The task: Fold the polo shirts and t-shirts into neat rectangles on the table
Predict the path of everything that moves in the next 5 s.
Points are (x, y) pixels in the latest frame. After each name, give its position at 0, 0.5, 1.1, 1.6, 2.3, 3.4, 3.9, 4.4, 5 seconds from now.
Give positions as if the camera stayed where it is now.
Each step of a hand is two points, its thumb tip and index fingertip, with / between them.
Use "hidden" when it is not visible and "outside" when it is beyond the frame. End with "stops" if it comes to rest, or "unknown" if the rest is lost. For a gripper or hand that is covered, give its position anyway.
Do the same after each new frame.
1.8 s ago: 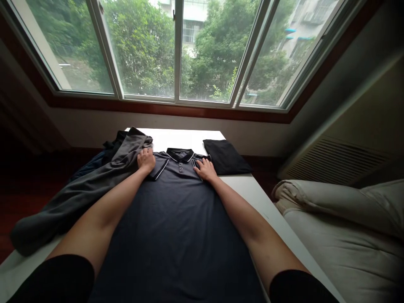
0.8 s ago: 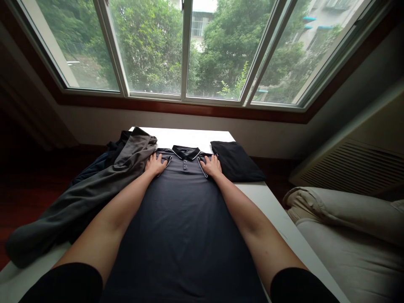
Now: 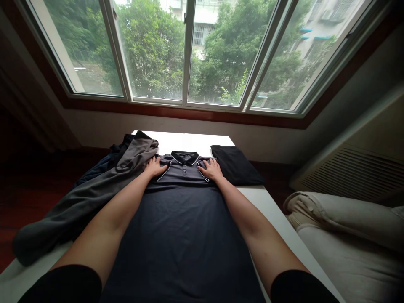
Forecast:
navy polo shirt: (182, 217) (180, 231) stops
left hand: (167, 166)/(160, 160) (167, 168)/(166, 162) (156, 280)/(170, 246) outside outside (145, 172)/(140, 162) (129, 165)/(123, 163) (108, 163)/(103, 159) (124, 175)/(121, 166)
right hand: (199, 167)/(205, 161) (203, 167)/(204, 163) (215, 246)/(208, 224) (229, 226)/(221, 217) (212, 203)/(213, 188) (216, 201)/(214, 191) stops

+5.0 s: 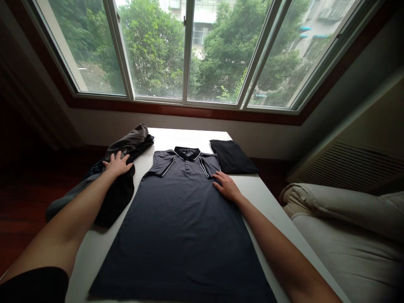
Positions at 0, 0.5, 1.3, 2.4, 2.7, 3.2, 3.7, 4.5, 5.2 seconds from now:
left hand: (133, 163)/(130, 156) (158, 167)/(158, 162) (167, 159)/(160, 154) (160, 160)/(158, 155) (155, 185)/(155, 176) (149, 239)/(157, 214) (156, 247)/(164, 220) (255, 296)/(257, 293) (231, 282)/(234, 274)
right hand: (214, 183)/(212, 176) (212, 177)/(210, 174) (199, 163)/(204, 158) (200, 159)/(203, 155) (200, 171)/(200, 164) (208, 238)/(202, 216) (215, 218)/(209, 204) (215, 168)/(214, 168) (211, 161)/(211, 157)

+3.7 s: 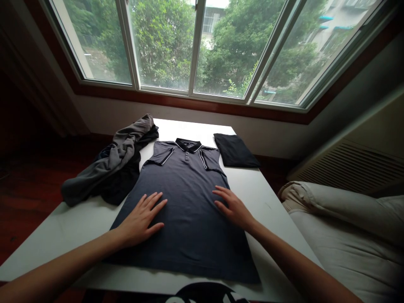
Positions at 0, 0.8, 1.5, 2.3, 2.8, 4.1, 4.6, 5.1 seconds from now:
navy polo shirt: (182, 206) (181, 202) (180, 203) (178, 204) (172, 205) (160, 202) (162, 199) (170, 191)
left hand: (162, 223)/(169, 201) (249, 267)/(250, 265) (229, 253)/(232, 248) (222, 254)/(230, 252) (209, 269)/(216, 266) (191, 279)/(189, 262) (198, 259)/(211, 242) (206, 254)/(218, 228)
right hand: (216, 202)/(211, 190) (219, 159)/(217, 159) (215, 152)/(215, 149) (207, 150)/(209, 147) (205, 140)/(204, 138) unknown

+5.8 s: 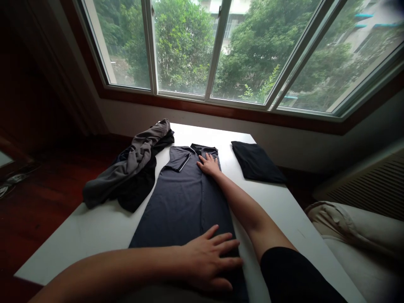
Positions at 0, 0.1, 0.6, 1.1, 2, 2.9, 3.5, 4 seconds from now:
navy polo shirt: (190, 213) (190, 213) (190, 213) (190, 213) (191, 204) (212, 206) (214, 204) (211, 210)
left hand: (234, 291)/(245, 262) (229, 276)/(238, 248) (237, 265)/(245, 240) (158, 197)/(153, 194) (165, 214)/(174, 205) (208, 237)/(215, 231) (216, 236)/(220, 229) (231, 271)/(240, 244)
right hand: (197, 163)/(200, 156) (198, 161)/(201, 155) (205, 156)/(208, 151) (196, 154)/(196, 152) (180, 152)/(179, 152) (210, 151)/(207, 145) (213, 151)/(211, 148) (207, 170)/(207, 163)

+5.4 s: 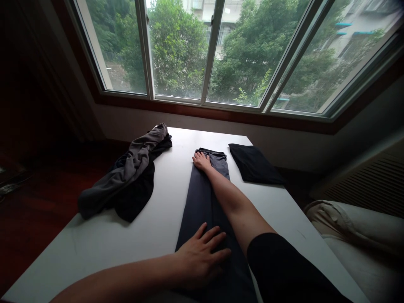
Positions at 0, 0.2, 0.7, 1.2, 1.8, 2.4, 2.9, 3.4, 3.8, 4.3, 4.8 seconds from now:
navy polo shirt: (210, 215) (210, 215) (210, 215) (214, 217) (214, 217) (230, 260) (203, 201) (204, 202) (202, 201) (200, 225) (199, 223)
left hand: (226, 276)/(234, 253) (224, 276)/(233, 253) (199, 225)/(208, 219) (177, 271)/(208, 253) (200, 296)/(191, 286) (228, 288)/outside (194, 169)/(188, 162) (206, 187)/(206, 178) (206, 175)/(206, 168) (201, 190)/(201, 180) (194, 186)/(191, 177)
right hand: (193, 157)/(195, 153) (193, 159)/(194, 155) (229, 206)/(221, 201) (245, 291)/(226, 269) (246, 300)/(224, 278) (313, 293)/(261, 290) (227, 169)/(228, 165) (207, 193)/(208, 181) (210, 194)/(208, 185) (206, 195)/(203, 184) (219, 188)/(219, 180)

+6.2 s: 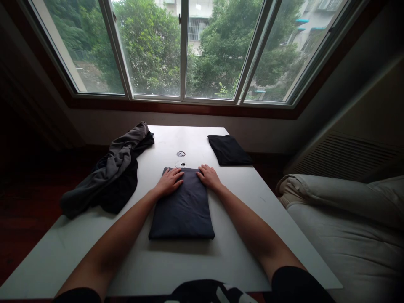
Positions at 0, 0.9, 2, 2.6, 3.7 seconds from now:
left hand: (183, 181)/(185, 174) (167, 173)/(167, 167) (171, 175)/(168, 165) (171, 177)/(171, 172) (172, 179)/(176, 175)
right hand: (197, 173)/(198, 168) (198, 173)/(198, 168) (196, 174)/(197, 170) (199, 178)/(198, 175) (194, 182)/(191, 179)

